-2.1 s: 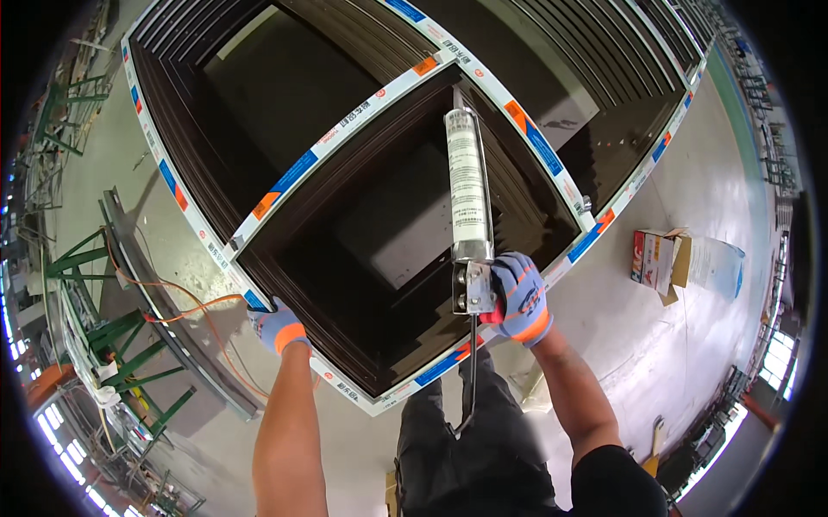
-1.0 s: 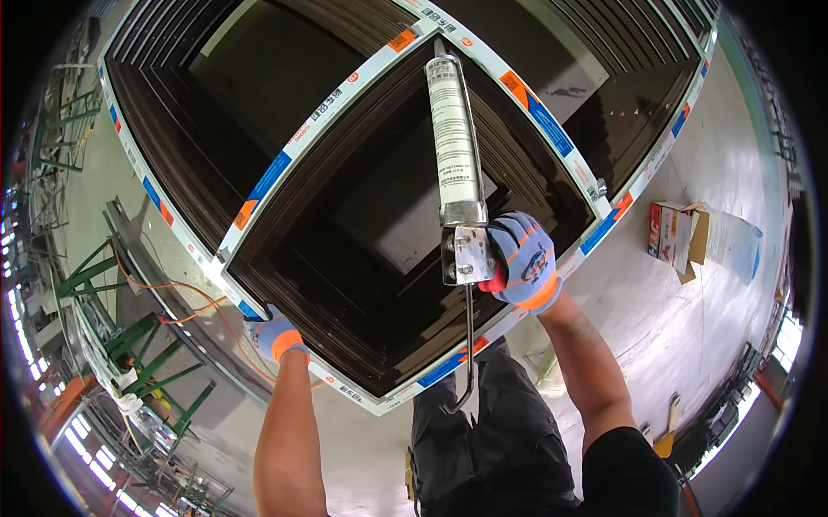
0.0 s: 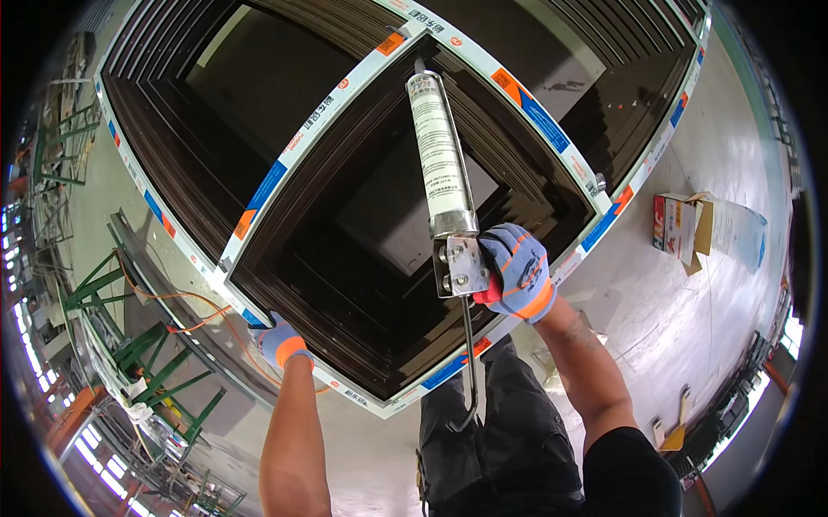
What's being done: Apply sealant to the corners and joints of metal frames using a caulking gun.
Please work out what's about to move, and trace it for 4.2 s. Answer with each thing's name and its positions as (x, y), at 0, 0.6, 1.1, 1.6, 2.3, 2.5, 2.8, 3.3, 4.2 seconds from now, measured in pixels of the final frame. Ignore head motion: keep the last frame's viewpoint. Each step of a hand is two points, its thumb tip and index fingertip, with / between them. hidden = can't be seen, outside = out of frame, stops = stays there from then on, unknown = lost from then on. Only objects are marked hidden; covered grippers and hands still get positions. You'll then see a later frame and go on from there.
caulking gun with red handle and white sealant cartridge: (450, 204) (443, 206) (455, 216) (451, 190) (448, 193) (448, 191) (443, 193) (440, 194) (401, 320)
left hand: (270, 306)/(263, 331) (274, 308)/(261, 331) (274, 307)/(271, 333) (273, 308)/(268, 335) (279, 312)/(262, 334) (274, 308)/(268, 335) (273, 328)/(260, 314) (275, 326)/(262, 317) (416, 404)/(401, 364)
right hand: (481, 284)/(483, 243) (469, 295)/(470, 246) (486, 292)/(484, 249) (491, 267)/(483, 224) (487, 275)/(478, 230) (485, 271)/(475, 226) (482, 273)/(474, 229) (468, 276)/(468, 235) (389, 391)/(404, 368)

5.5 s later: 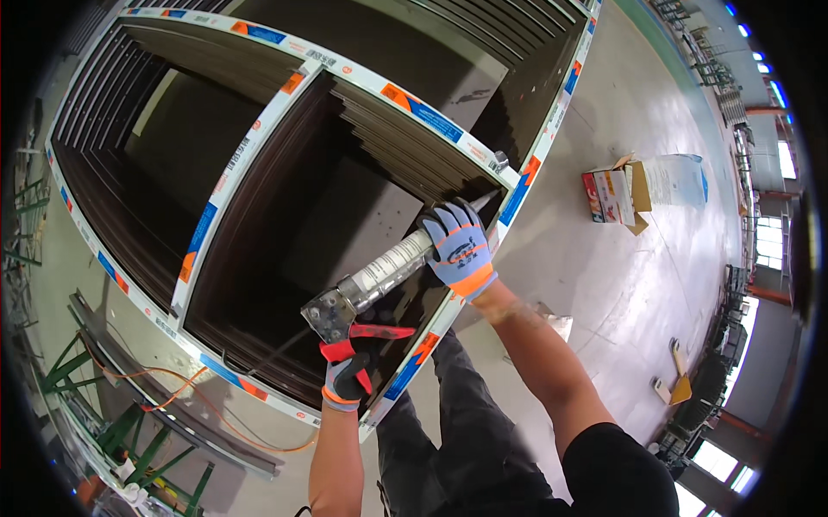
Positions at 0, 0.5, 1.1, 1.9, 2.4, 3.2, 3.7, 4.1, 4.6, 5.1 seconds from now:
caulking gun with red handle and white sealant cartridge: (366, 284) (366, 256) (362, 258) (367, 255) (365, 262) (343, 291) (349, 275) (350, 262) (354, 258) (358, 260)
left hand: (367, 357)/(368, 312) (356, 326)/(366, 297) (352, 326)/(361, 300) (358, 324)/(366, 301) (359, 332)/(364, 314) (342, 350)/(346, 319) (338, 330)/(345, 307) (333, 309)/(341, 286) (338, 305)/(347, 294) (347, 309)/(352, 292)
right hand: (431, 254)/(426, 221) (426, 238)/(427, 202) (421, 243)/(418, 204) (422, 236)/(422, 203) (418, 238)/(416, 208) (396, 266)/(378, 241) (392, 257)/(381, 230) (399, 249)/(390, 217) stops

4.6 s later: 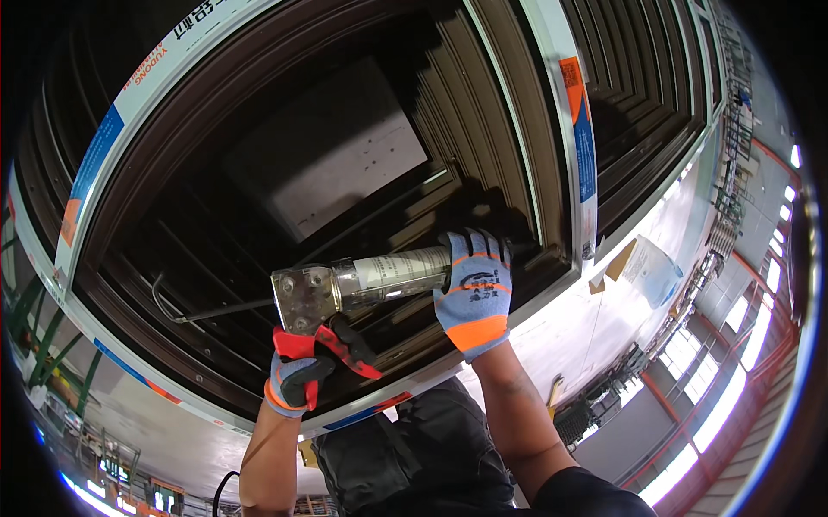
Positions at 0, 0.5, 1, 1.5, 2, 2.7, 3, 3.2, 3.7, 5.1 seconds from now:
caulking gun with red handle and white sealant cartridge: (366, 280) (371, 286) (379, 292) (388, 326) (288, 401) outside outside outside (236, 490) (208, 486)
left hand: (324, 366)/(336, 336) (339, 379)/(347, 338) (352, 392)/(361, 352) (334, 468)/(365, 377) (454, 482)/(343, 470) outside (202, 507)/(154, 500) (142, 409)/(132, 411) (123, 390)/(112, 395) (118, 389)/(113, 394)
right hand: (443, 279)/(452, 235) (440, 282)/(454, 232) (449, 280)/(462, 230) (452, 308)/(468, 255) (418, 412)/(374, 364) outside outside outside outside outside

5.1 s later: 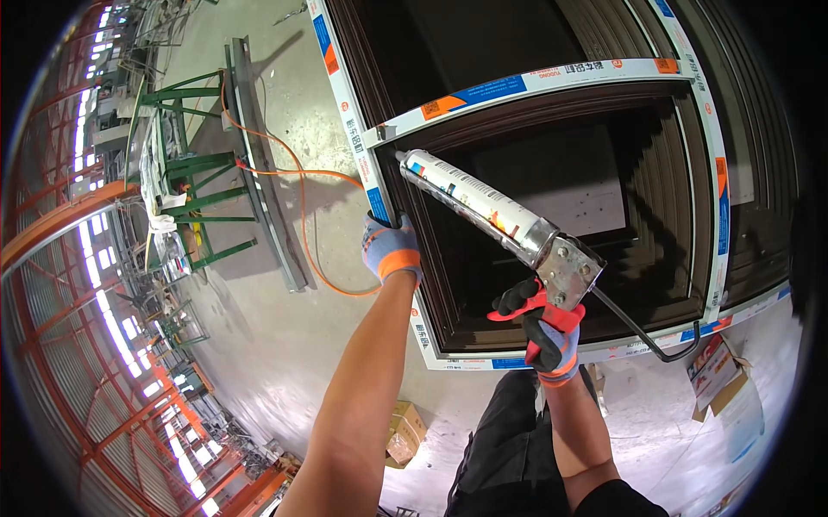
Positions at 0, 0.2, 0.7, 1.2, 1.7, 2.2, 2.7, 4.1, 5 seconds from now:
caulking gun with red handle and white sealant cartridge: (524, 234) (528, 240) (530, 244) (566, 252) (544, 225) (536, 224) (544, 226) (557, 250) (569, 338)
left hand: (399, 215)/(380, 219) (399, 214)/(379, 217) (401, 215)/(383, 218) (409, 209)/(388, 219) (385, 225)/(375, 199) (414, 211)/(397, 215) (387, 222)/(378, 192) (409, 213)/(385, 222) (395, 227)/(378, 240)
right hand: (532, 324)/(525, 298) (527, 328)/(525, 300) (538, 331)/(534, 300) (575, 336)/(569, 296) (553, 291)/(545, 287) (548, 290)/(535, 283) (552, 290)/(545, 281) (578, 331)/(563, 308) (620, 386)/(608, 348)

